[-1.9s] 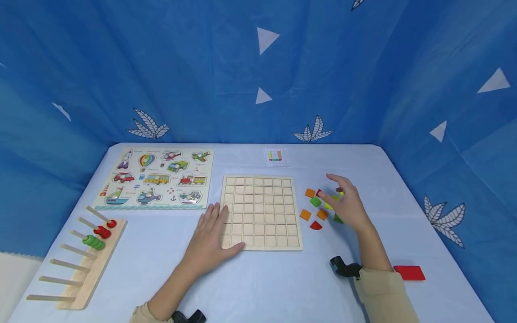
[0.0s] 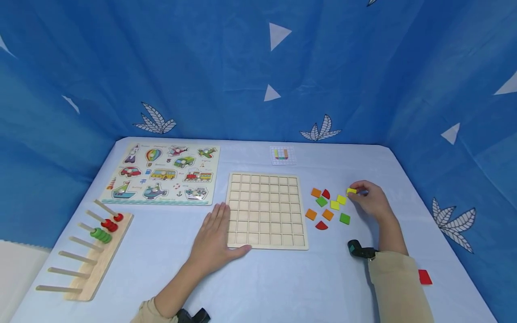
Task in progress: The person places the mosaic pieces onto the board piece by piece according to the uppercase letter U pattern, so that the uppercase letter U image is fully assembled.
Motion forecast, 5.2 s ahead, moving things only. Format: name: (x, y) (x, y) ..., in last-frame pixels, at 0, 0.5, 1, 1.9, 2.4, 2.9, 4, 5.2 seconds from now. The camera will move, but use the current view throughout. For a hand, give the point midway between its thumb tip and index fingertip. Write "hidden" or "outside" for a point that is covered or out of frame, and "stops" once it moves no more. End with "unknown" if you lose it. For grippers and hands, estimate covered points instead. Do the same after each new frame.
yellow square tile: (352, 191) (340, 182) (307, 179) (262, 181) (250, 183) (246, 185) stops
right hand: (351, 192) (341, 181) (307, 178) (259, 180) (248, 182) (243, 183) (242, 186) (269, 185)

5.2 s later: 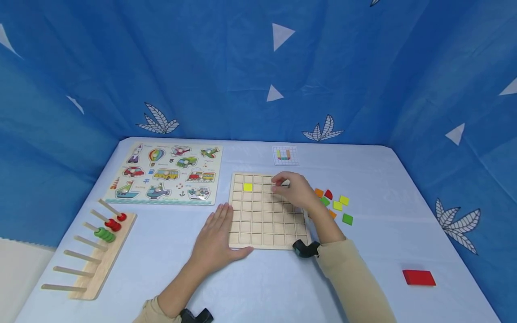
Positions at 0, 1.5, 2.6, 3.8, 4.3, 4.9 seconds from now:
yellow square tile: (344, 200) (344, 200) (345, 200) (319, 191) (291, 189) (263, 189)
right hand: (271, 186) (345, 196) (345, 202) (320, 190) (291, 188) (261, 188)

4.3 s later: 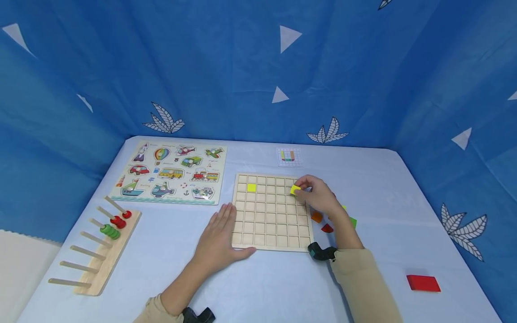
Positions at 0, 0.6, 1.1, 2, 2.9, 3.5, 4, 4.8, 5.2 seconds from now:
yellow square tile: (295, 190) (267, 190) (253, 194) stops
right hand: (295, 190) (265, 189) (251, 194) (249, 197) (258, 196) (301, 193) (335, 191) (342, 199) (341, 205)

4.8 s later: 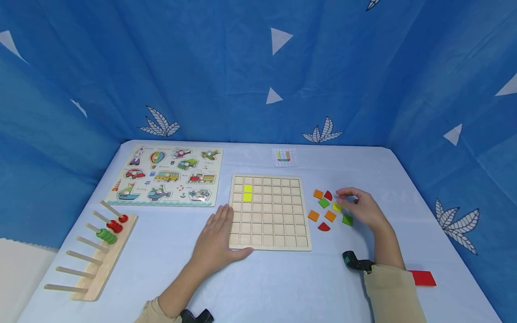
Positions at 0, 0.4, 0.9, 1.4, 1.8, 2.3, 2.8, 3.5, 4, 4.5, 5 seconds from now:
yellow square tile: (337, 207) (337, 207) (337, 205) (338, 204) (326, 198) (294, 199) (261, 202) (248, 205) stops
right hand: (338, 198) (337, 203) (337, 207) (338, 205) (325, 199) (293, 199) (259, 202) (244, 206) (244, 207) (248, 205) (283, 194)

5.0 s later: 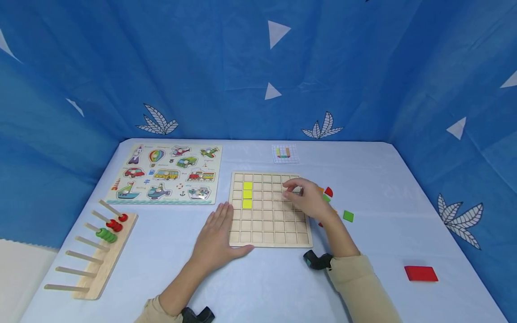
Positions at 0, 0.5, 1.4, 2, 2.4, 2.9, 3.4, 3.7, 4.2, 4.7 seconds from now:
red quarter-circle tile: (329, 191) (329, 191) (329, 191) (329, 191) (331, 190) (335, 193) (320, 186) (299, 188) (270, 201) (251, 208)
right hand: (283, 191) (321, 184) (331, 188) (330, 190) (332, 192) (335, 193) (318, 190) (295, 191) (264, 204) (244, 213)

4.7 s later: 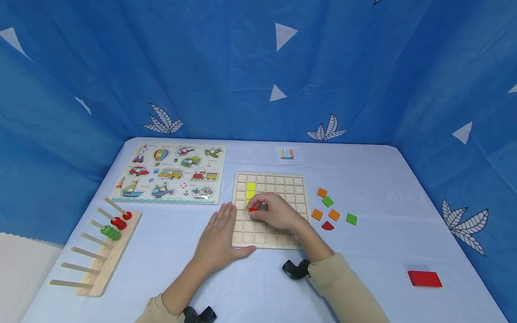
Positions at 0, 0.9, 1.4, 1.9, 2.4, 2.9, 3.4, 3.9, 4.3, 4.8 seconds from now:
right hand: (247, 214) (244, 214) (245, 216) (246, 216) (263, 207) (297, 198) (324, 196) (331, 196) (331, 199) (330, 202)

